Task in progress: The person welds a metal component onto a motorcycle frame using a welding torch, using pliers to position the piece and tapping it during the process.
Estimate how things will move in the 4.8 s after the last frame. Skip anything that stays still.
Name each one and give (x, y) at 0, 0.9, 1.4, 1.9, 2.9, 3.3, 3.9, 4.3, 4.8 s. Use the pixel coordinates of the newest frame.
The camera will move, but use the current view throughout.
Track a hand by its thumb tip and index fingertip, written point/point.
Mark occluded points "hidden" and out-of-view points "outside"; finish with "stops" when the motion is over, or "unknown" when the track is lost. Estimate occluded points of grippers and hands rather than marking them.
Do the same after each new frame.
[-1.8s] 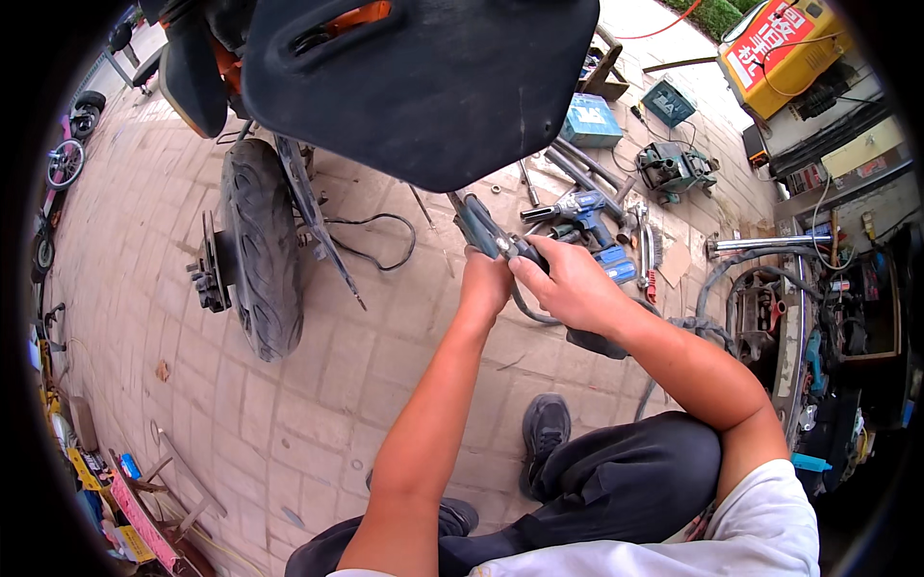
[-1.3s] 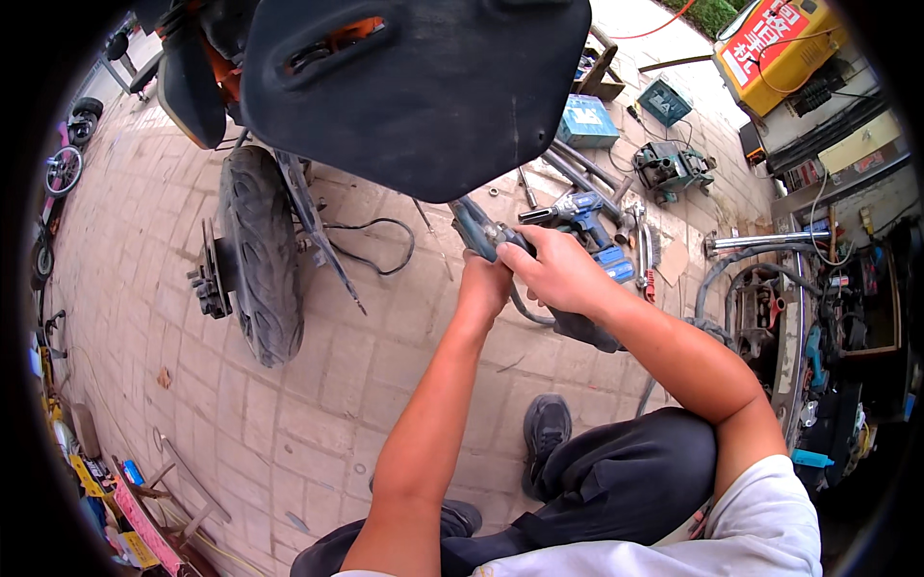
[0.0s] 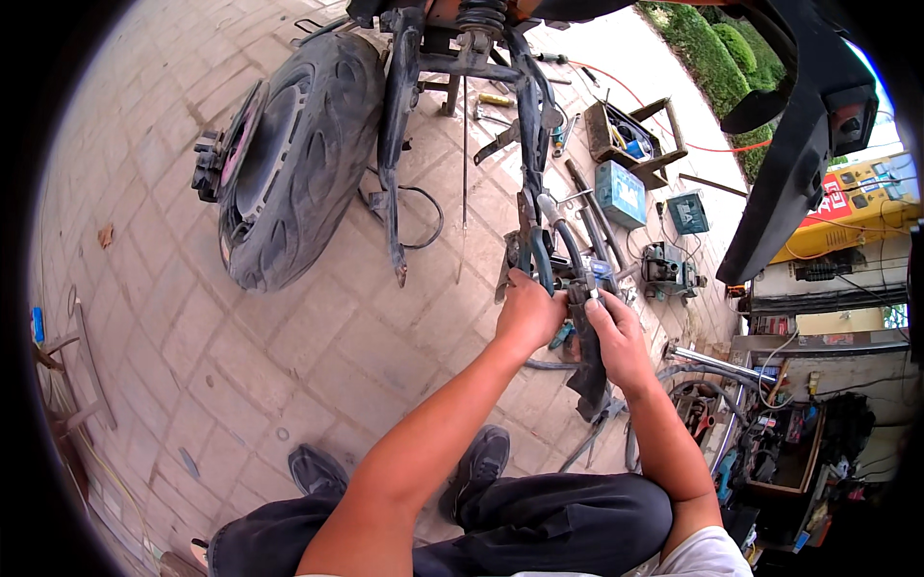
black welding torch: (585, 320) (582, 316) (582, 313) (581, 315) (578, 315) (577, 315) (604, 320) (583, 363) (573, 365)
teal-handled pliers: (537, 252) (535, 255) (536, 255) (535, 253) (537, 253) (538, 254) (534, 254) (522, 243) (512, 246)
left hand: (565, 296)/(521, 282) (558, 297)/(515, 277) (559, 295)/(515, 277) (560, 296)/(517, 278) (560, 294)/(521, 280) (561, 294)/(520, 281) (554, 293)/(516, 279) (541, 287)/(529, 291) (526, 283)/(518, 295)
right hand: (588, 304)/(574, 296) (581, 294)/(569, 296) (581, 291)/(568, 297) (579, 293)/(567, 297) (572, 297)/(567, 292) (570, 297)/(566, 288) (609, 305)/(597, 301) (594, 342)/(573, 347) (584, 341)/(562, 350)

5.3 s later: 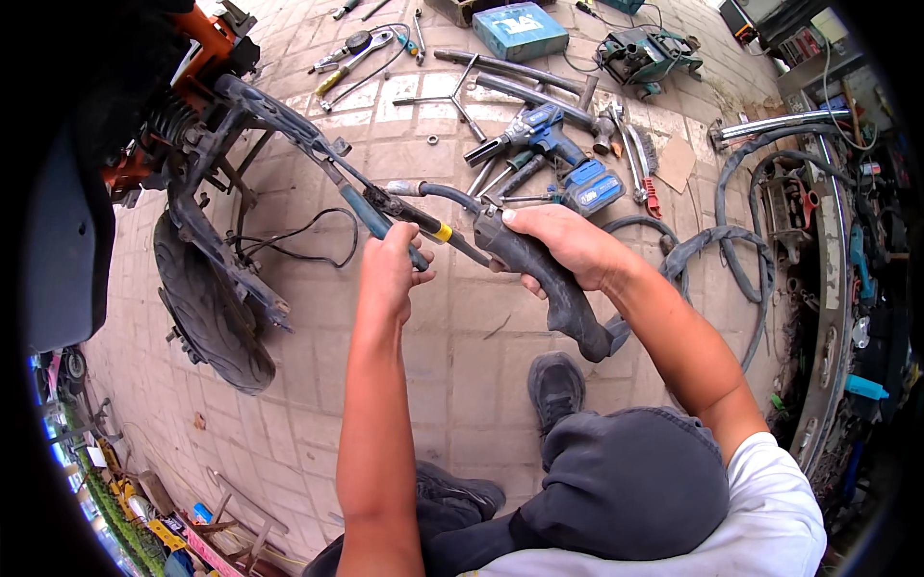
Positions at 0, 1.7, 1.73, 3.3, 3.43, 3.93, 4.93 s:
black welding torch: (528, 257) (526, 250) (529, 251) (517, 254) (515, 253) (510, 237) (422, 212)
teal-handled pliers: (362, 209) (365, 210) (365, 209) (365, 202) (372, 214) (380, 199) (406, 184)
left hand: (410, 223)/(418, 233) (415, 223)/(417, 228) (415, 224)/(417, 228) (418, 222)/(420, 230) (418, 222)/(420, 227) (427, 215)/(435, 225) (452, 194)/(431, 210)
right hand: (508, 212)/(497, 244) (497, 207)/(492, 236) (498, 209)/(493, 238) (492, 214)/(489, 243) (493, 215)/(489, 243) (486, 223)/(486, 223) (385, 218)/(415, 198)

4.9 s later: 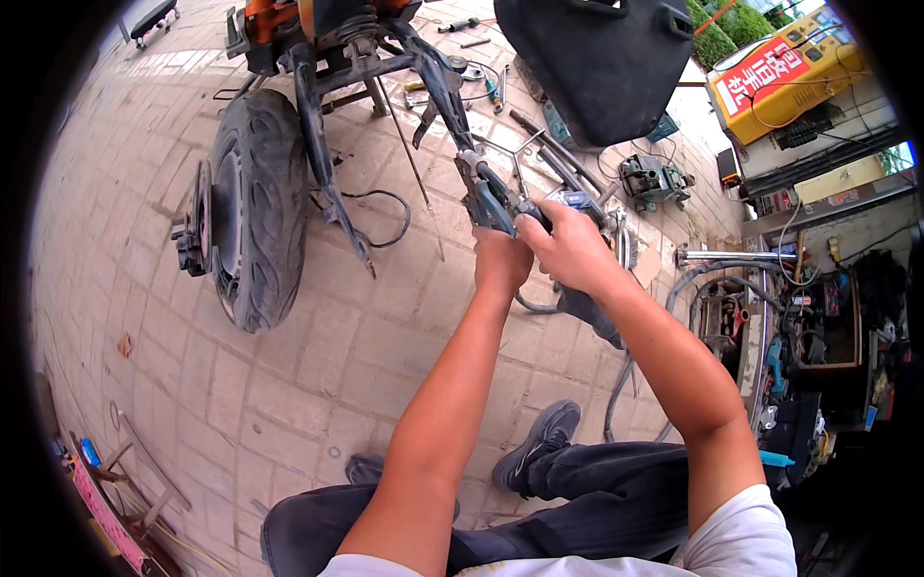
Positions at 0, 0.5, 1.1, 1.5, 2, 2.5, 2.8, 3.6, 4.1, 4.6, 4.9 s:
black welding torch: (543, 231) (546, 242) (524, 242) (526, 240) (530, 235) (535, 230) (535, 224) (550, 235) (542, 233) stops
left hand: (529, 228)/(491, 234) (510, 238)/(482, 237) (523, 248)/(484, 240) (521, 248)/(484, 241) (520, 244)/(482, 240) (515, 243)/(480, 241) (512, 246)/(479, 241) (517, 248)/(476, 239) (519, 250)/(477, 241) stops
right hand: (523, 221)/(532, 219) (530, 239)/(543, 227) (514, 242)/(526, 228) (515, 237)/(524, 231) (520, 233)/(528, 231) (524, 231)/(530, 224) (525, 226)/(535, 228) (534, 234)/(539, 227) (528, 236)/(536, 224) (520, 235)/(537, 221) (521, 241)/(537, 226)

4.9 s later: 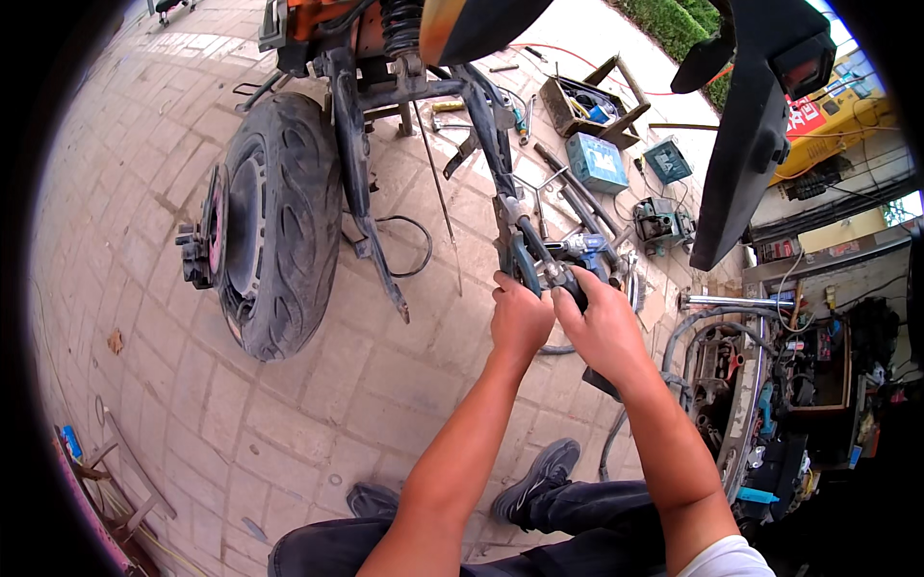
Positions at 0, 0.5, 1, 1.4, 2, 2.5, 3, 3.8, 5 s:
black welding torch: (573, 291) (576, 295) (566, 296) (624, 318) (586, 364) (570, 348) (575, 353) (571, 345) (481, 372)
teal-handled pliers: (517, 257) (515, 257) (515, 256) (476, 270) (448, 252) (470, 245) (445, 236) (461, 237) (435, 250)
left hand: (549, 294)/(503, 281) (547, 294)/(502, 281) (549, 296)/(504, 282) (511, 303)/(482, 295) (491, 282)/(472, 282) (511, 281)/(488, 278) (487, 273)/(469, 272) (501, 279)/(475, 274) (474, 286)/(450, 284)
right hand: (559, 297)/(572, 280) (557, 299)/(569, 281) (554, 302)/(570, 274) (601, 309)/(599, 293) (546, 347)/(555, 324) (533, 330)/(539, 311) (534, 337)/(541, 319) (533, 325)/(542, 308) (498, 300)/(503, 298)

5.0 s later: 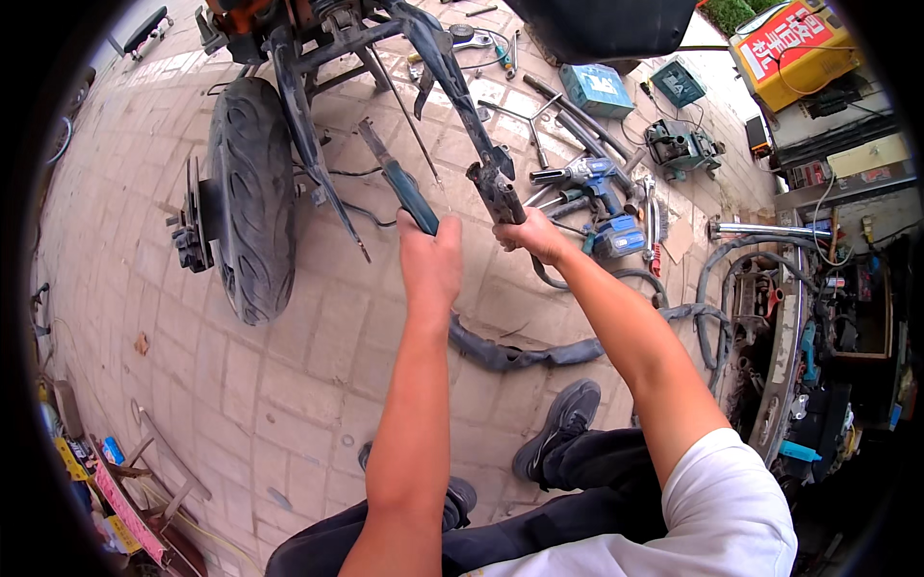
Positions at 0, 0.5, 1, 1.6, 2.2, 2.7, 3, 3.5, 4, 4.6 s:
black welding torch: (458, 332) (458, 332) (458, 332) (458, 332) (458, 332) (458, 332) (458, 332) (458, 332) (458, 332) (438, 323)
teal-handled pliers: (404, 188) (409, 186) (424, 189) (431, 194) (428, 197) (440, 199) (437, 196) (434, 197) (421, 192) (470, 186)
welding ground clamp with yellow band: (500, 198) (503, 205) (507, 186) (527, 174) (529, 167) (526, 165) (510, 164) (508, 165) (501, 170) (501, 170)
left hand: (449, 218)/(429, 222) (454, 216)/(433, 218) (468, 224)/(445, 224) (472, 233)/(444, 228) (470, 234)/(447, 235) (482, 237)/(455, 234) (479, 236)/(453, 234) (477, 239)/(451, 234) (463, 228)/(441, 231) (509, 228)/(487, 232)
right hand: (495, 235)/(501, 234) (495, 237)/(505, 243) (502, 214)/(511, 211) (536, 183)/(548, 174) (541, 173)/(552, 161) (529, 180)/(533, 166) (518, 176)/(519, 157) (510, 180)/(518, 161) (507, 241)/(519, 221) (437, 328)/(452, 312)

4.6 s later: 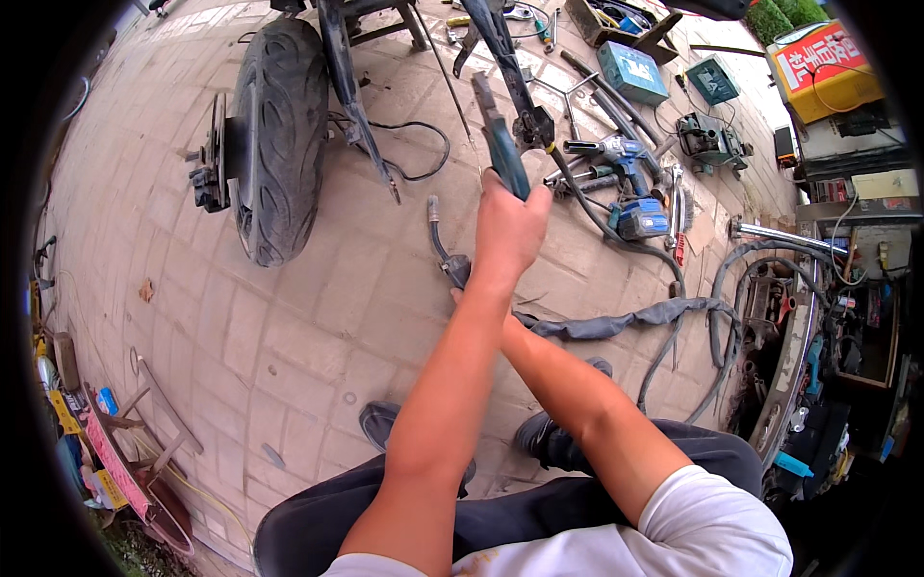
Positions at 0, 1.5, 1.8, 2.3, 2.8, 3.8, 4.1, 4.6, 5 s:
black welding torch: (461, 274) (623, 229) (606, 229) (589, 216) (615, 213) (594, 284) (530, 305) (529, 303) (534, 298)
teal-handled pliers: (501, 144) (486, 125) (491, 127) (491, 130) (491, 136) (456, 138) (436, 130) (429, 134) (420, 129)
left hand: (538, 189)/(514, 192) (521, 165)/(508, 169) (524, 170)/(511, 171) (522, 171)/(514, 175) (525, 177)/(520, 181) (493, 178)/(482, 182) (473, 172)/(461, 179) (471, 171)/(460, 178) (465, 168)/(454, 175)
right hand: (452, 290)/(468, 275) (538, 218)/(550, 219) (530, 226)/(546, 219) (528, 224)/(545, 215) (530, 233)/(547, 232) (512, 278)/(529, 295) (483, 293)/(512, 286) (481, 309)/(505, 296) (484, 306)/(506, 291)

